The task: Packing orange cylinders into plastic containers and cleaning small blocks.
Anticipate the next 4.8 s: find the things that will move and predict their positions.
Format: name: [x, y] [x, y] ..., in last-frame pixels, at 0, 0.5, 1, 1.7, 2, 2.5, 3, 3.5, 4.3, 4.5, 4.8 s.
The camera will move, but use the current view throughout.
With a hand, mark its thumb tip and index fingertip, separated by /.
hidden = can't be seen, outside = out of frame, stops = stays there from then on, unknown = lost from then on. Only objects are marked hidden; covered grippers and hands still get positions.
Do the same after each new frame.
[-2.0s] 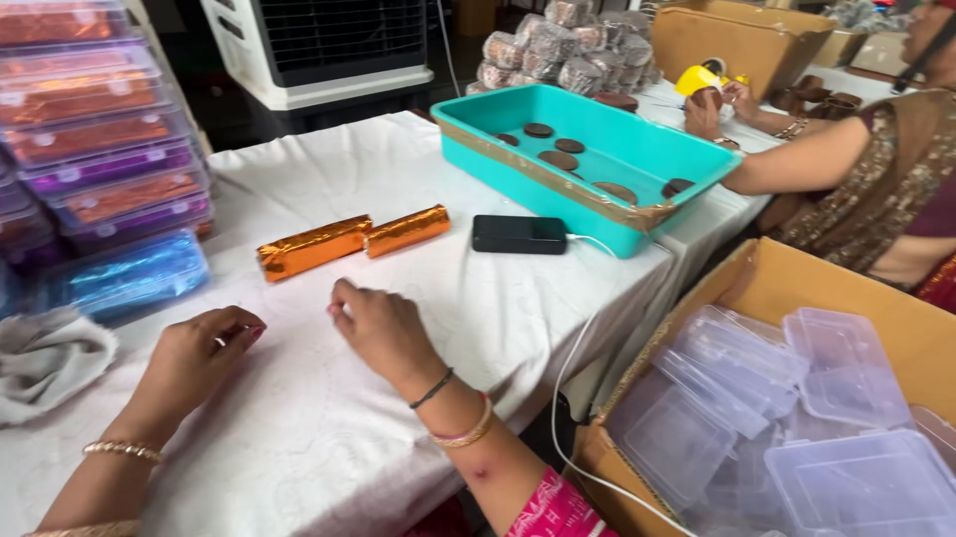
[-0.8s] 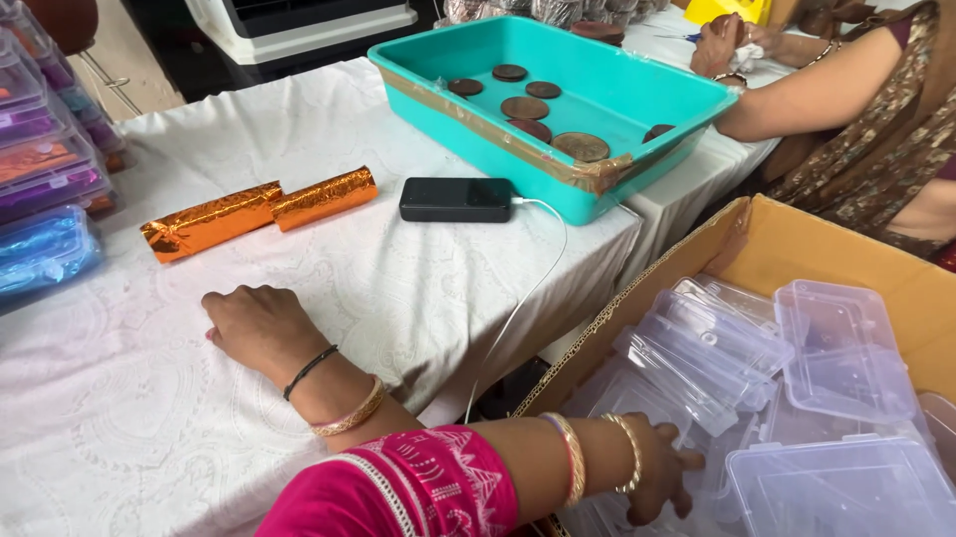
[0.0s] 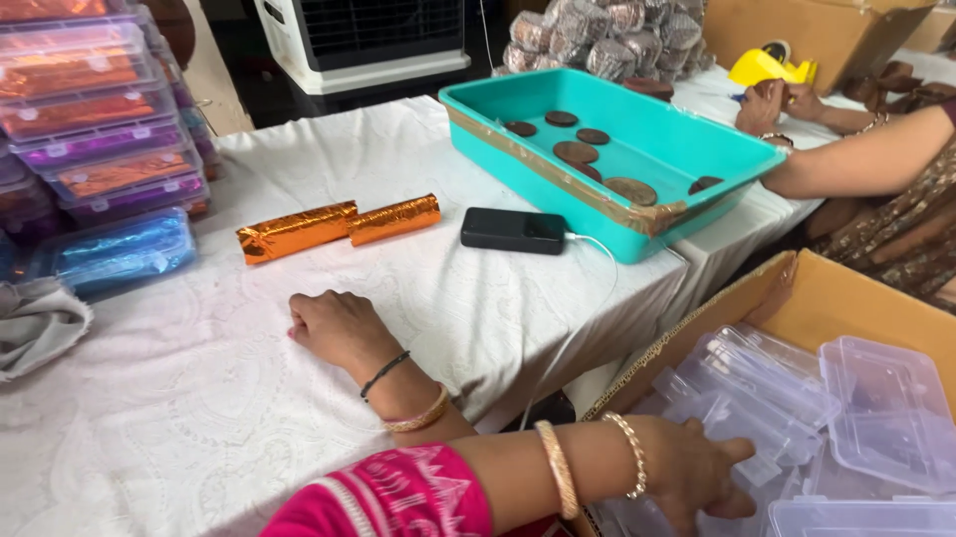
clear plastic hinged container: [717, 440] [598, 334] [230, 245] [150, 306] [150, 306] [197, 305] [186, 307] [190, 308] [178, 310] [160, 301] [163, 295]
white cleaning cloth: [37, 328] [37, 328] [37, 328] [57, 311] [120, 275] [229, 268] [211, 262] [227, 262] [248, 268] [234, 257] [256, 229]
left hand: [677, 531]/[737, 520] [502, 372]/[535, 336] [151, 280]/[190, 237] [70, 326]/[59, 299] [80, 271]/[76, 263] [174, 301]/[150, 275] [165, 298]/[155, 263] [153, 312]/[162, 276] [141, 306]/[147, 276] [141, 341]/[145, 273] [130, 316]/[125, 257]
right hand: [289, 328]/[304, 322] [282, 333]/[296, 327] [280, 328]/[302, 317] [250, 295]/[276, 295] [116, 212]/[137, 213] [178, 284]/[201, 251] [154, 303]/[189, 251] [187, 289]/[200, 252] [253, 351]/[202, 283] [216, 330]/[192, 276] [190, 247]/[199, 249]

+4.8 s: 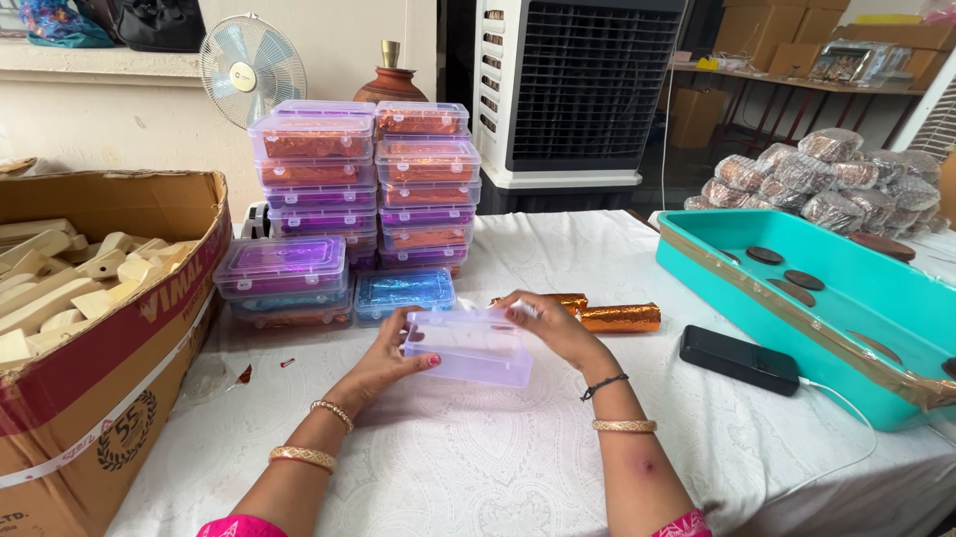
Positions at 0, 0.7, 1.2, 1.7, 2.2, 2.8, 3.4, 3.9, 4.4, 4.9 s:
clear plastic hinged container: [468, 351] [473, 389] [466, 386] [453, 368] [446, 364] [470, 361] [484, 376] [484, 376] [499, 377] [498, 360]
white cleaning cloth: [523, 309] [556, 275] [493, 304] [492, 326] [450, 382] [476, 377] [426, 314] [196, 374] [238, 375] [238, 375]
left hand: [441, 362]/[427, 309] [423, 323]/[437, 329] [399, 311]/[421, 324] [382, 305]/[405, 315] [383, 308]/[403, 316] [427, 329]/[392, 295] [428, 333]/[433, 323] [268, 352]/[258, 352] [480, 424]/[474, 394] [493, 378]/[486, 359]
right hand: [502, 319]/[490, 318] [550, 268]/[559, 260] [489, 333]/[490, 303] [481, 362]/[482, 338] [459, 390]/[474, 392] [489, 413]/[470, 377] [523, 286]/[499, 291] [599, 268]/[574, 278] [649, 217]/[640, 227] [653, 259]/[650, 264]

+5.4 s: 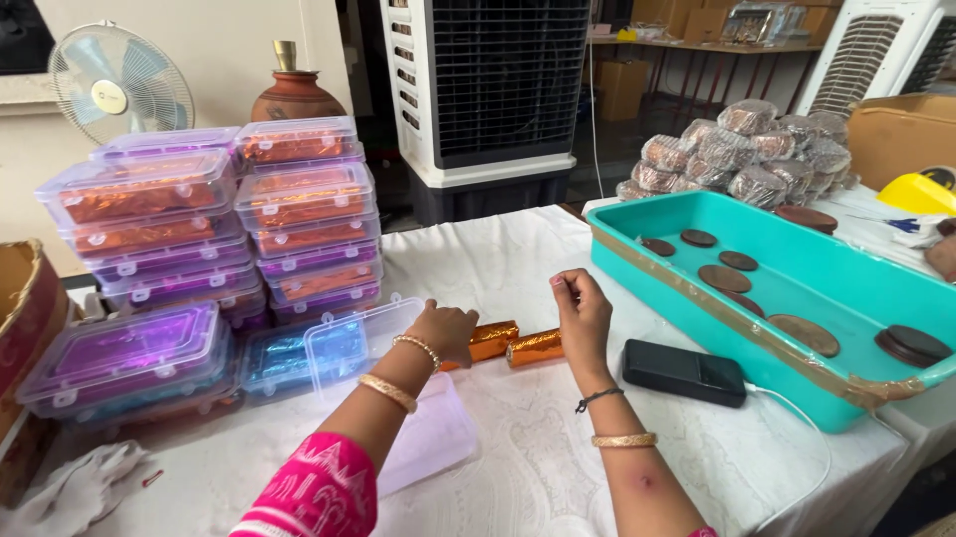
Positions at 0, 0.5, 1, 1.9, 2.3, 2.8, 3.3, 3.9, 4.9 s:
long orange foil-wrapped cylinder: [469, 345] [471, 337] [490, 269] [410, 436] [413, 427] [414, 415] [412, 404] [414, 415] [418, 399]
left hand: [463, 366]/[467, 330] [470, 355]/[466, 337] [492, 284]/[479, 269] [406, 455]/[400, 431] [422, 453]/[400, 435] [412, 437]/[408, 400] [389, 420]/[404, 395] [388, 444]/[399, 397] [369, 444]/[372, 382]
right hand: [554, 278]/[555, 287] [547, 282]/[550, 290] [552, 283]/[550, 288] [454, 391]/[445, 364] [444, 433]/[436, 399] [440, 424]/[437, 391] [440, 412]/[441, 386] [444, 423]/[447, 394] [443, 419]/[444, 381]

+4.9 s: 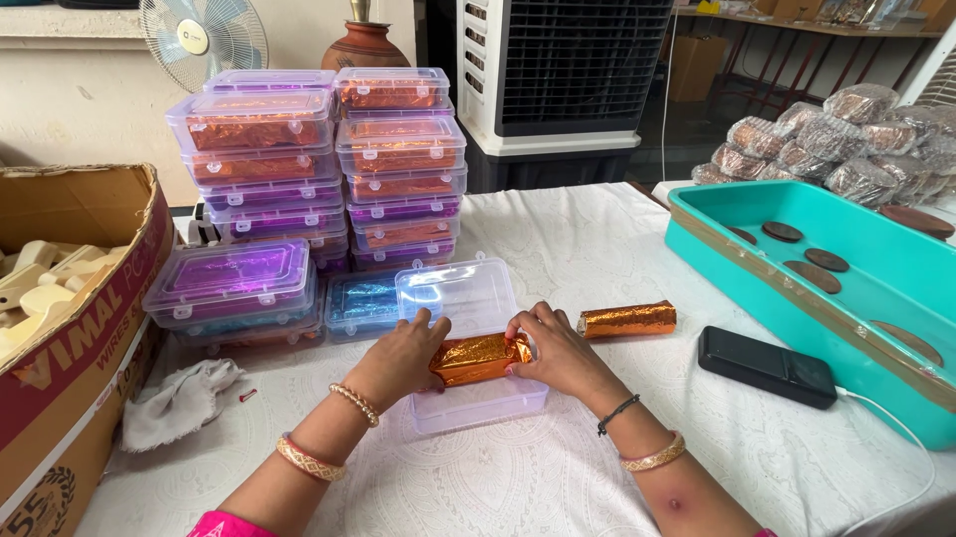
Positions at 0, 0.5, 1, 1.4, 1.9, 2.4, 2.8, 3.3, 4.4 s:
long orange foil-wrapped cylinder: [478, 358] [470, 361] [494, 346] [503, 342] [489, 343] stops
short orange foil-wrapped cylinder: [627, 321] [627, 321] [627, 321] [627, 321] [626, 318] [617, 301] [526, 338] [501, 361] [497, 374]
left hand: [435, 393]/[441, 335] [428, 386]/[434, 335] [451, 373]/[447, 339] [516, 349]/[509, 324] [619, 351]/[606, 313] [600, 322]/[592, 299] [505, 363]/[505, 334] [487, 389]/[488, 353] [481, 379]/[476, 373]
right hand: [509, 378]/[512, 342] [521, 371]/[520, 345] [548, 329]/[556, 311] [696, 251]/[675, 266] [713, 249]/[687, 261] [709, 246]/[683, 256] [573, 293]/[553, 294] [524, 375]/[521, 352] [524, 380]/[522, 360]

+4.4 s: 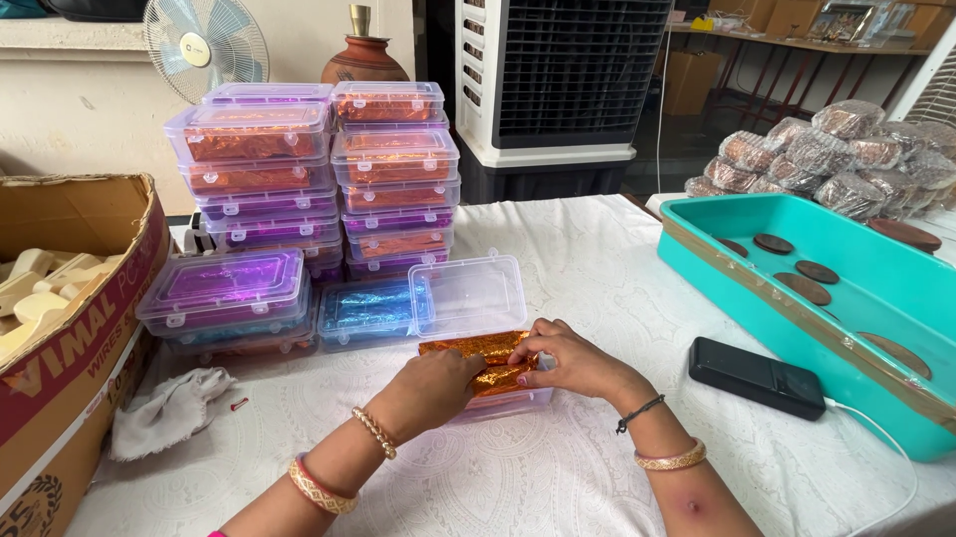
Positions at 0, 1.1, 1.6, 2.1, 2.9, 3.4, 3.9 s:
left hand: [475, 385]/[470, 379] [468, 386]/[462, 361] [472, 375]/[463, 358] [445, 315]/[429, 311] [410, 312]/[444, 333] [458, 362]/[449, 358] [451, 366]/[437, 345]
right hand: [517, 386]/[516, 367] [523, 366]/[527, 352] [537, 325]/[536, 315] [534, 326]/[530, 301] [536, 343]/[530, 321] [565, 380]/[534, 349] [534, 414]/[517, 340]

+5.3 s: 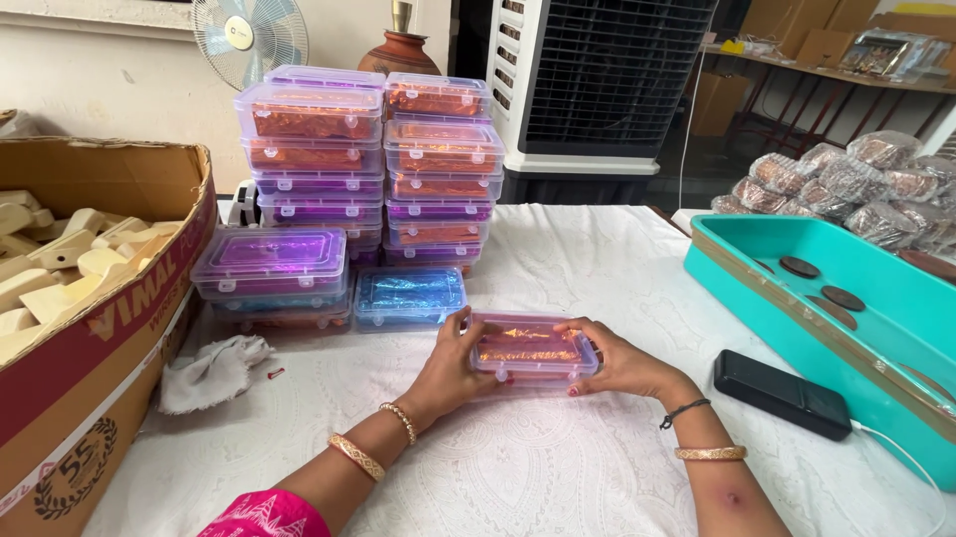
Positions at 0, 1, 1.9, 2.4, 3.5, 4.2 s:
clear plastic hinged container: [530, 352] [522, 320] [282, 232] [276, 236] [270, 230] [270, 230]
long orange foil-wrapped cylinder: [529, 337] [525, 311] [285, 222] [279, 224] [271, 218] [271, 218]
short orange foil-wrapped cylinder: [529, 358] [525, 329] [280, 244] [276, 248] [266, 238] [266, 238]
white cleaning cloth: [214, 373] [214, 373] [214, 373] [214, 373] [527, 396] [524, 395]
left hand: [507, 385]/[500, 329] [510, 351]/[516, 303] [265, 267]/[262, 224] [266, 248]/[245, 262] [316, 291]/[293, 293] [301, 299]/[309, 278]
right hand: [567, 398]/[554, 330] [544, 340]/[554, 304] [553, 334]/[541, 312] [544, 351]/[539, 359] [503, 375]/[496, 366] [499, 382]/[492, 375]

